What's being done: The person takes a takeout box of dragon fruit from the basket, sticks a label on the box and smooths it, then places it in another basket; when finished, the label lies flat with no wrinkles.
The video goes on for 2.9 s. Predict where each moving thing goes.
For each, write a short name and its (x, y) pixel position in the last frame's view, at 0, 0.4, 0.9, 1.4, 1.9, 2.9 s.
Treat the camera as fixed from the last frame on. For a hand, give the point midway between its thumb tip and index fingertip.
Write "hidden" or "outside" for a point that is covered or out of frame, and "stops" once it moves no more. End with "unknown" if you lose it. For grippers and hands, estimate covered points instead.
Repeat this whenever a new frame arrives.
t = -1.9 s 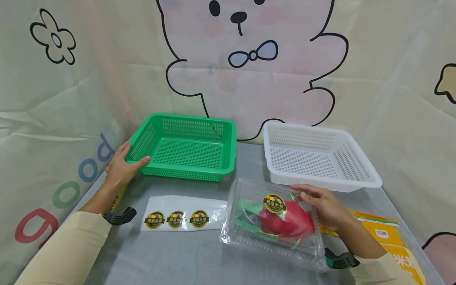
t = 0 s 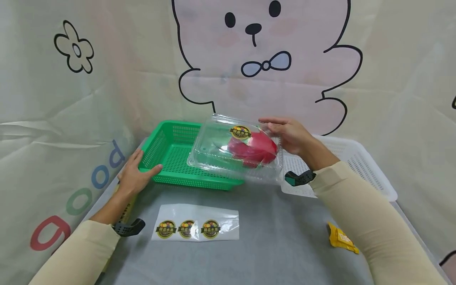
clear plastic takeout box with dragon fruit: (237, 148) (227, 145) (212, 147) (202, 153) (196, 156) (188, 157)
right hand: (266, 121) (253, 120) (238, 122) (225, 131) (215, 135) (206, 138)

